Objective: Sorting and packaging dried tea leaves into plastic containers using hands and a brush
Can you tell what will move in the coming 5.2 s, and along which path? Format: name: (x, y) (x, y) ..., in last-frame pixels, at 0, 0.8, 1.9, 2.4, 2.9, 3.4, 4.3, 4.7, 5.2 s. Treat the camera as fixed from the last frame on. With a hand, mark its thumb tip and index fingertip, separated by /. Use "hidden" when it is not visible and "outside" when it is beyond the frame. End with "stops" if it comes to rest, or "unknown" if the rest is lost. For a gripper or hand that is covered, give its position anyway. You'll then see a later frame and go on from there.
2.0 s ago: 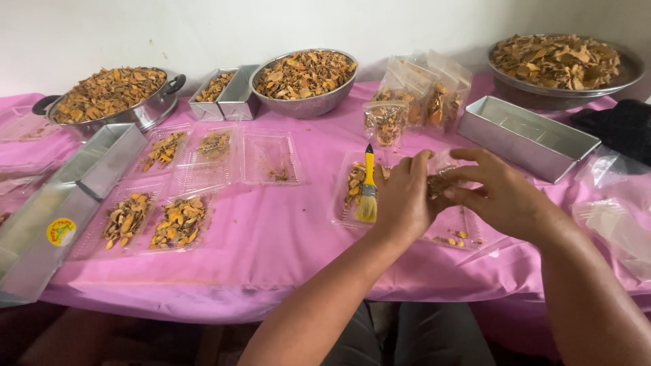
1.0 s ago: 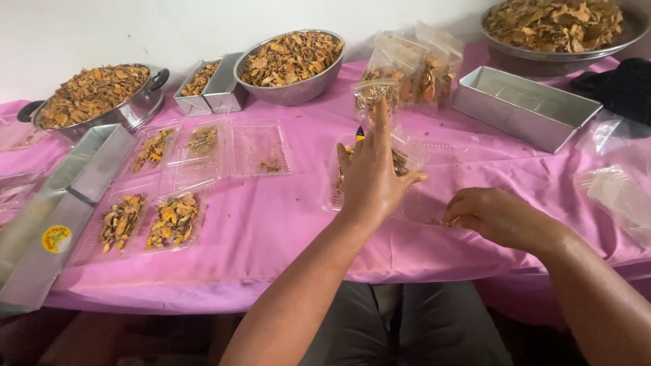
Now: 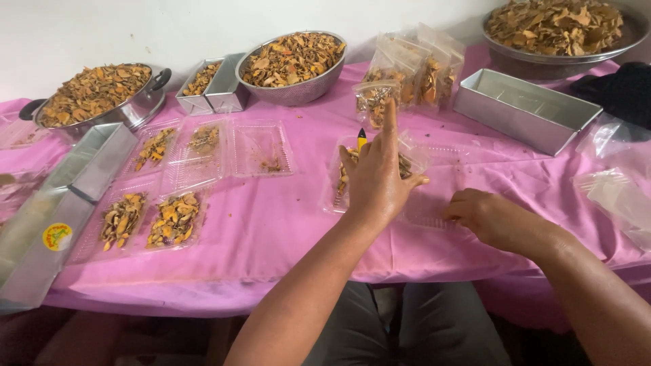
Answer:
clear zip bag of dried leaves: (408, 163) (420, 170) (419, 165) (419, 165) (424, 165) (428, 173) (438, 185) (435, 180) (413, 177)
left hand: (427, 182)/(388, 103) (450, 192)/(401, 104) (451, 181)/(391, 98) (452, 178)/(378, 98) (457, 184)/(384, 97) (459, 181)/(410, 109) (440, 173)/(448, 167) (437, 167)/(445, 161) (407, 152)/(419, 139)
right hand: (460, 220)/(442, 224) (470, 155)/(467, 144) (468, 160)/(464, 152) (475, 199)/(470, 200) (478, 208)/(475, 220) (437, 182)/(431, 167) (453, 198)/(447, 201) (452, 196)/(433, 192) (459, 170)/(450, 158)

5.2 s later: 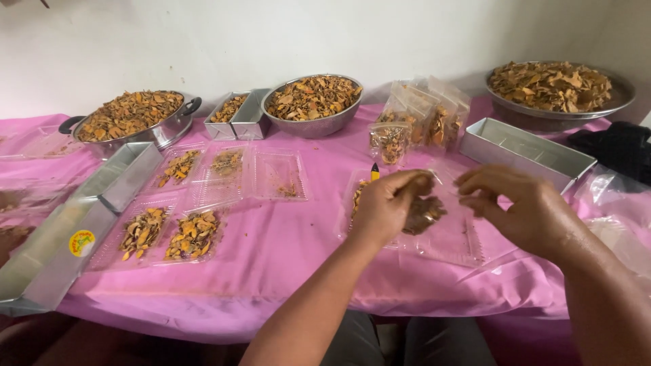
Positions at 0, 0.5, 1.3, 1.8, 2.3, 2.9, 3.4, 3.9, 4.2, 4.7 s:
clear zip bag of dried leaves: (425, 208) (422, 198) (437, 231) (437, 235) (434, 236) (433, 232) (475, 144) (443, 138) stops
yellow-handled brush: (375, 175) (375, 175) (375, 175) (375, 175) (375, 175) (375, 175) (375, 175) (375, 175) (375, 175) (390, 201)
clear clamshell container with dried leaves: (412, 217) (412, 217) (412, 217) (412, 217) (412, 217) (412, 217) (412, 217) (414, 214) (419, 218) (424, 225)
left hand: (420, 186)/(431, 175) (418, 178)/(416, 164) (435, 198)/(433, 206) (447, 209)/(446, 208) (436, 203)/(432, 200) (428, 203)/(425, 199) (374, 186)/(380, 177) (390, 264)/(402, 242) (380, 269)/(413, 250) (394, 285)/(420, 267)
right hand: (467, 205)/(459, 194) (456, 174)/(452, 168) (455, 201)/(453, 202) (452, 215)/(450, 212) (458, 212)/(454, 214) (468, 213)/(465, 209) (503, 142)/(503, 139) (459, 141)/(459, 136) (466, 154)/(476, 133) (373, 239)/(373, 238)

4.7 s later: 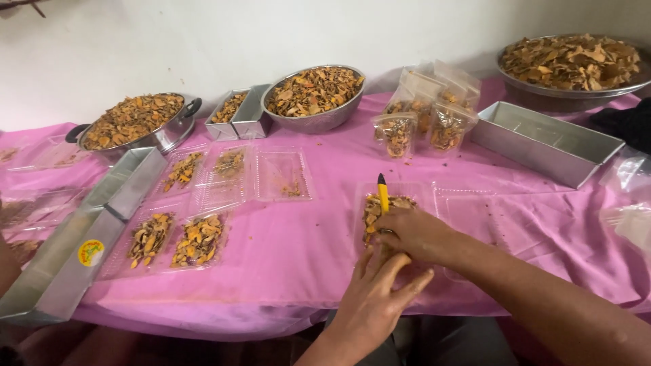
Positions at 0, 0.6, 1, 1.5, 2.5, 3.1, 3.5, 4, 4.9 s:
yellow-handled brush: (384, 208) (429, 188) (406, 271) (491, 261) (473, 159) (491, 183) (493, 178) (461, 202) (549, 178)
clear clamshell container with dried leaves: (430, 223) (432, 231) (420, 230) (437, 289) (419, 219) (426, 215) (427, 214) (425, 213) (433, 219)
left hand: (400, 287)/(426, 269) (385, 287)/(376, 254) (386, 306)/(379, 274) (384, 341)/(384, 311) (421, 279)/(440, 257) (425, 276)/(447, 251) (429, 272)/(445, 250) (424, 272)/(439, 255) (458, 231)/(464, 236)
right hand: (378, 238)/(378, 236) (442, 205)/(447, 188) (418, 302)/(416, 289) (501, 272)/(496, 267) (464, 169)/(461, 169) (475, 191)/(480, 192) (477, 187)/(480, 190) (444, 211)/(443, 206) (516, 176)/(511, 178)

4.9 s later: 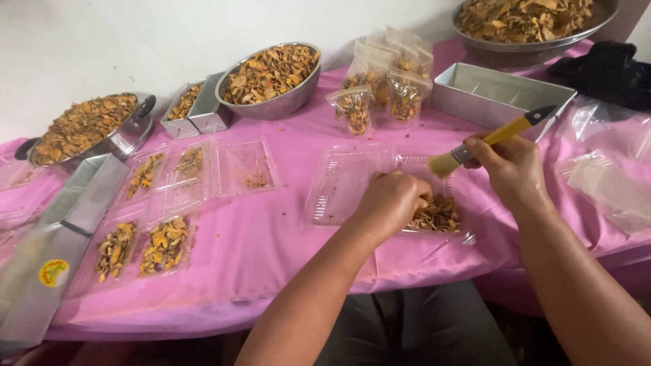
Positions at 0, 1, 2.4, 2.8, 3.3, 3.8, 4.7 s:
yellow-handled brush: (490, 140) (487, 155) (499, 147) (499, 148) (497, 151) (474, 167) (489, 148)
left hand: (421, 202)/(426, 207) (413, 174)/(421, 171) (380, 196)/(398, 197) (377, 206)/(389, 216) (390, 209)/(390, 208) (393, 175)/(399, 177) (408, 192)/(407, 201)
right hand: (469, 140)/(466, 143) (471, 157)/(466, 151) (476, 141)/(475, 142) (474, 142)/(474, 143) (472, 145)/(471, 146) (450, 163)/(449, 163) (467, 144)/(464, 144)

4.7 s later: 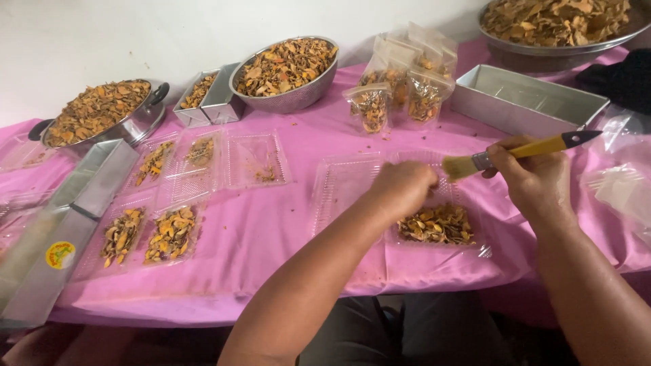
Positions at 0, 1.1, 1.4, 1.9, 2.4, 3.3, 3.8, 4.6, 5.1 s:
yellow-handled brush: (517, 154) (531, 153) (499, 193) (535, 165) (539, 165) (510, 173) (535, 164) (537, 177) (542, 176)
left hand: (425, 194)/(424, 203) (426, 194)/(436, 198) (419, 184)/(418, 176) (409, 166)/(412, 171) (401, 195)/(408, 209) (418, 177)/(421, 172) (405, 177)/(409, 185) (433, 199)/(434, 198) (426, 182)/(427, 177)
right hand: (492, 148)/(489, 148) (504, 148)/(502, 147) (474, 188)/(470, 186) (509, 159)/(503, 163) (510, 158)/(508, 162) (491, 164)/(485, 166) (513, 155)/(512, 161) (518, 167)/(510, 169) (526, 169)/(544, 146)

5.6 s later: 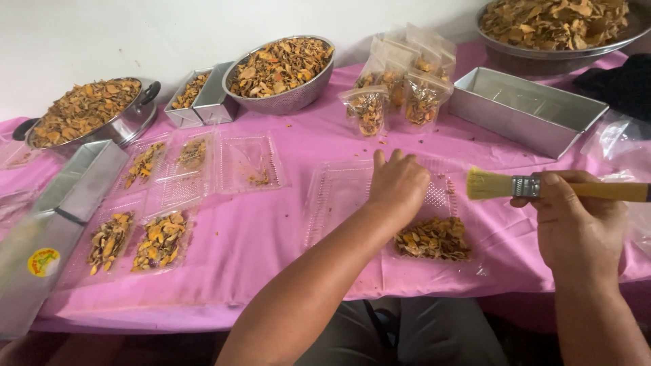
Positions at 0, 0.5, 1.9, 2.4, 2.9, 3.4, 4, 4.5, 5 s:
yellow-handled brush: (565, 189) (564, 188) (513, 223) (543, 205) (553, 213) (544, 210) (552, 211) (545, 235) (539, 228)
left hand: (412, 193)/(414, 198) (433, 226)/(444, 236) (423, 206)/(424, 200) (392, 182)/(402, 189) (395, 234)/(416, 245) (380, 237)/(403, 246) (401, 226)/(415, 235) (423, 216)/(429, 214) (425, 211)/(429, 203)
right hand: (545, 177)/(545, 181) (551, 176)/(549, 180) (481, 216)/(500, 193) (512, 189)/(509, 191) (521, 195)/(520, 196) (517, 193)/(518, 195) (525, 196)/(523, 194) (506, 223)/(503, 218) (502, 216)/(497, 208)

